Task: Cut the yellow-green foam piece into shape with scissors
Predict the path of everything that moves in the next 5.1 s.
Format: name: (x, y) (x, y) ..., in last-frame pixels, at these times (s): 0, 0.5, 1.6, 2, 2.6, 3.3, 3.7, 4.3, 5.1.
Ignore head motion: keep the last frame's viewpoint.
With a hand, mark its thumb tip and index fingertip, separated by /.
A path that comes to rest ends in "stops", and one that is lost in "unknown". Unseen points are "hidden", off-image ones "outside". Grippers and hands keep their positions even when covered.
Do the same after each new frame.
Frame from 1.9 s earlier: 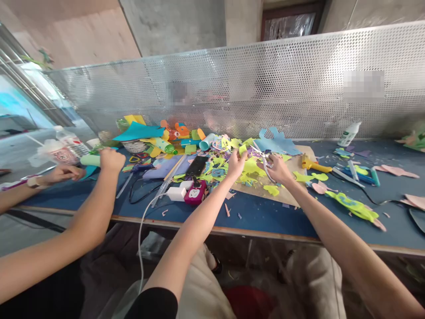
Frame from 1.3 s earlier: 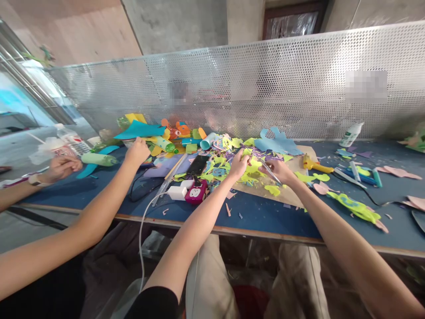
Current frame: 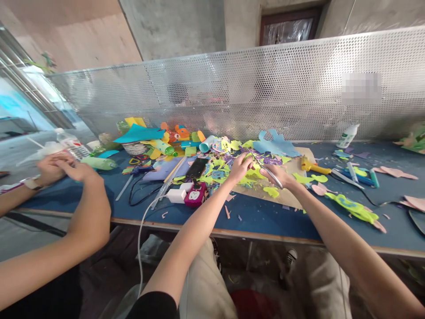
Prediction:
silver scissors: (265, 168) (266, 169) (267, 168) (265, 168) (267, 167) (268, 159) (273, 157) (266, 168) (264, 168)
yellow-green foam piece: (252, 161) (255, 164) (254, 164) (253, 163) (252, 164) (254, 162) (257, 163) (247, 155) (250, 158)
left hand: (255, 157)/(250, 163) (257, 158)/(252, 165) (256, 158)/(251, 166) (255, 156)/(252, 164) (250, 155)/(249, 162) (260, 161)/(256, 166) (259, 162)/(258, 167) (248, 152)/(245, 161) (251, 155)/(244, 163)
right hand: (258, 172)/(267, 176) (258, 172)/(270, 175) (260, 170)/(268, 177) (257, 168)/(268, 174) (260, 166)/(264, 173) (261, 162)/(264, 162) (263, 160)/(267, 160) (258, 170)/(266, 172) (257, 170)/(267, 178)

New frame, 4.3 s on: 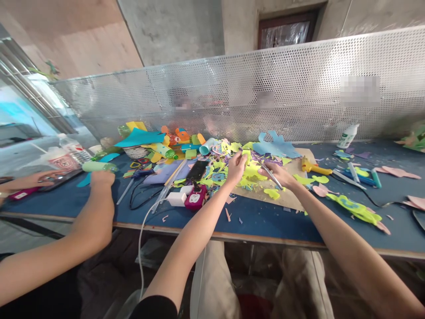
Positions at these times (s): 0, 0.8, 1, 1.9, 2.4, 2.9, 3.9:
right hand: (258, 172)/(266, 173) (257, 172)/(268, 180) (257, 173)/(270, 177) (259, 172)/(269, 173) (258, 173)/(269, 176) (257, 173)/(266, 177) (261, 167)/(274, 171)

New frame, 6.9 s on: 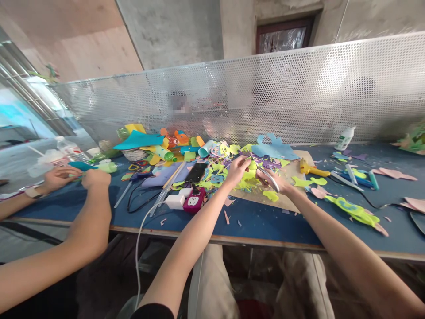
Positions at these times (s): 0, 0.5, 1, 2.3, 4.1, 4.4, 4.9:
yellow-green foam piece: (252, 166) (251, 166) (250, 167) (250, 167) (242, 155) (245, 153) (246, 154)
left hand: (252, 160)/(251, 163) (251, 160)/(250, 165) (249, 159)/(248, 164) (250, 159)/(249, 162) (243, 155)/(239, 165) (248, 158)/(241, 167) (249, 159)/(243, 167)

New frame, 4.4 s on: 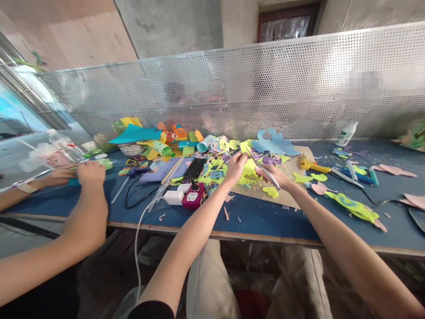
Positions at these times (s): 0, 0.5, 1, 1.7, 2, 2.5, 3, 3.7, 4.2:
right hand: (255, 170)/(260, 176) (254, 168)/(262, 180) (254, 169)/(262, 179) (255, 169)/(265, 176) stops

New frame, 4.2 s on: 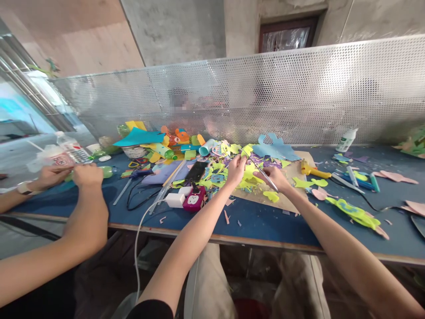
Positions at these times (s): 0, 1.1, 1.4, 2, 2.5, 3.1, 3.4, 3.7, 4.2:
silver scissors: (264, 174) (264, 172) (263, 172) (265, 173) (265, 173) (270, 164) (281, 155) (281, 154) hidden
yellow-green foam piece: (246, 152) (248, 154) (250, 155) (251, 155) (253, 157) (246, 153) (258, 164) (259, 164) (257, 166)
left hand: (246, 156)/(245, 165) (247, 157)/(246, 167) (249, 159)/(248, 169) (250, 159)/(247, 169) (251, 161)/(250, 169) (246, 158)/(247, 167) (259, 167)/(255, 175) (262, 170)/(258, 175) (252, 162)/(252, 163)
right hand: (254, 174)/(267, 179) (256, 174)/(263, 180) (256, 174)/(263, 181) (257, 175)/(268, 182) (257, 174)/(266, 181) (262, 165)/(266, 172) (264, 164)/(269, 165) (265, 164)/(272, 164) unknown

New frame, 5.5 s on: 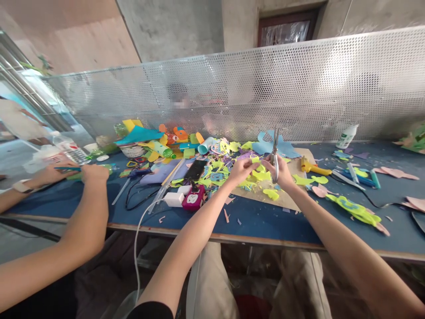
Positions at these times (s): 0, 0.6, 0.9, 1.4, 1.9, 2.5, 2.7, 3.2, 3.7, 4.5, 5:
silver scissors: (275, 153) (276, 153) (281, 151) (276, 154) (263, 170) (262, 168) (262, 168) (261, 166) (264, 169) (265, 170) (274, 157)
yellow-green foam piece: (255, 160) (256, 161) (260, 160) (256, 160) (248, 156) stops
left hand: (260, 165)/(255, 170) (260, 166)/(252, 168) (255, 160)/(254, 164) (260, 164)/(256, 170) (250, 156)/(248, 164) (253, 158)/(249, 164) (252, 158)/(248, 164) (250, 156)/(249, 162) (253, 158)/(249, 166) (252, 158)/(249, 165) (253, 158)/(251, 163)
right hand: (264, 162)/(267, 163) (262, 163)/(267, 163) (265, 161)/(272, 161) (262, 163)/(268, 163) (255, 173)/(262, 176) (255, 173)/(260, 176) (256, 172)/(260, 178) (255, 170)/(263, 177) (255, 175)/(261, 176) (257, 173)/(267, 178) (264, 162)/(265, 163)

